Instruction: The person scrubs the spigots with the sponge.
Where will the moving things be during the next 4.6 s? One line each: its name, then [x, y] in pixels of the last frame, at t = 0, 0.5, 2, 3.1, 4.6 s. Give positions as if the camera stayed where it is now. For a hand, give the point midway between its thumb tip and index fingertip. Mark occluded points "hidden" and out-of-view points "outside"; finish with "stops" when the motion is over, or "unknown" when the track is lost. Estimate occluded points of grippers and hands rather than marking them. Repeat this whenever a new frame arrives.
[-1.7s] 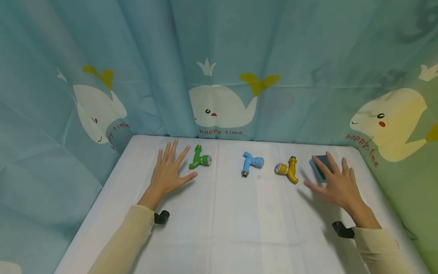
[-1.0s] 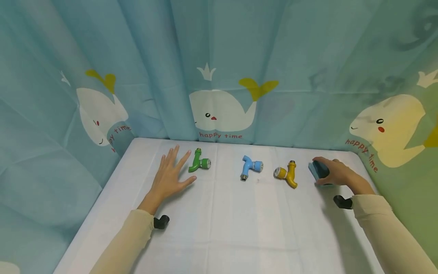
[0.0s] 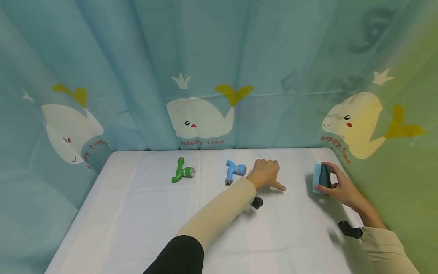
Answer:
blue sponge: [321, 178] [317, 179] [245, 184] [240, 185] [232, 182]
yellow spigot: [273, 171] [277, 168] [233, 181] [224, 185] [220, 188]
left hand: [279, 181] [282, 168] [232, 179] [223, 182] [219, 183]
right hand: [321, 175] [317, 176] [242, 181] [234, 186] [227, 187]

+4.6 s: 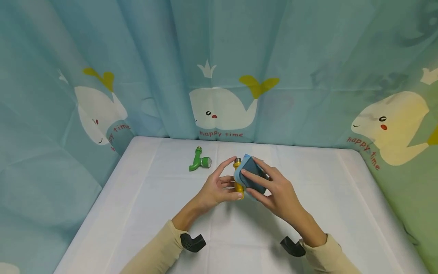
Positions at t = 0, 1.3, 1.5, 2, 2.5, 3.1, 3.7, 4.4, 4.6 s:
blue sponge: [251, 176] [263, 179] [263, 171] [254, 183] [253, 183] [249, 181] [254, 179] [269, 179] [273, 179]
yellow spigot: [238, 181] [246, 194] [243, 186] [236, 171] [239, 178] [233, 165] [232, 171] [232, 182] [228, 179]
left hand: [238, 176] [246, 199] [243, 188] [235, 171] [237, 176] [232, 168] [228, 167] [229, 174] [228, 171]
right hand: [246, 181] [257, 171] [259, 167] [248, 180] [248, 177] [246, 179] [249, 177] [269, 177] [272, 177]

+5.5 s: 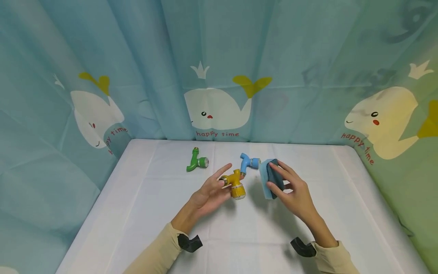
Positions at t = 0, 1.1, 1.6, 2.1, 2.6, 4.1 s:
blue sponge: [271, 179] [251, 176] [250, 182] [248, 189] [245, 170] [248, 179]
left hand: [229, 172] [235, 179] [235, 178] [235, 182] [236, 184] [233, 181]
right hand: [270, 176] [243, 180] [243, 183] [242, 193] [241, 180] [244, 174]

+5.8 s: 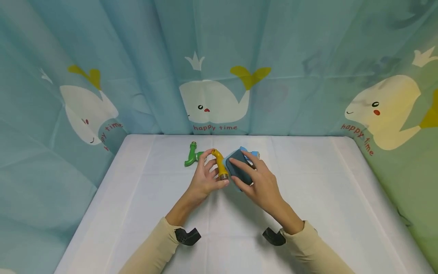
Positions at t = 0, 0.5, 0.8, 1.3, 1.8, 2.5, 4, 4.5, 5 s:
blue sponge: [240, 168] [247, 165] [252, 164] [257, 169] [243, 172] [246, 171] [243, 169] [232, 176] [240, 170]
left hand: [221, 165] [219, 164] [218, 161] [218, 163] [221, 168] [215, 160] [205, 157] stops
right hand: [232, 170] [238, 167] [245, 164] [251, 167] [242, 170] [239, 168] [238, 165] [230, 167] [235, 161]

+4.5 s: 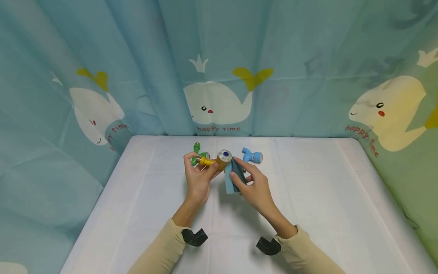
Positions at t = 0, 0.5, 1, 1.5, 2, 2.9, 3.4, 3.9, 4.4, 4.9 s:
blue sponge: [235, 176] [242, 170] [243, 168] [252, 167] [239, 170] [239, 174] [238, 169] [236, 172] [238, 173] [240, 168]
yellow spigot: [218, 161] [220, 162] [221, 171] [220, 175] [230, 186] [228, 191] [229, 186] [228, 187] [229, 184] [229, 182]
left hand: [208, 159] [208, 159] [216, 161] [215, 161] [232, 177] [232, 180] [231, 177] stops
right hand: [233, 167] [238, 161] [241, 163] [250, 163] [236, 179] stops

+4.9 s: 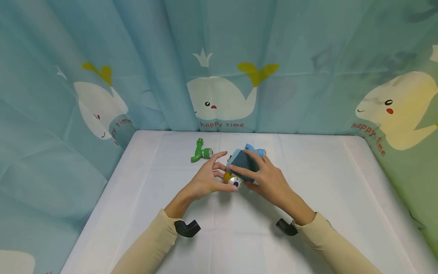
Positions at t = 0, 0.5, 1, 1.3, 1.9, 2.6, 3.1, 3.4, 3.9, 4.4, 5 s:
blue sponge: [243, 165] [241, 165] [251, 162] [260, 160] [344, 163] [337, 172] [329, 174] [325, 174] [303, 176] [250, 163] [254, 167]
yellow spigot: [231, 179] [229, 181] [230, 175] [232, 174] [299, 159] stops
blue spigot: [253, 151] [253, 151] [253, 151] [253, 151] [253, 151] [250, 156] [247, 160] [242, 164] [242, 157] [243, 174] [236, 170]
left hand: [232, 170] [230, 170] [233, 174] [234, 174] [304, 161] [271, 143] [255, 151] [245, 157] [233, 151] [236, 165] [231, 165]
right hand: [237, 179] [237, 177] [247, 164] [258, 160] [349, 162] [342, 169] [333, 171] [328, 171] [306, 171] [252, 161] [249, 170]

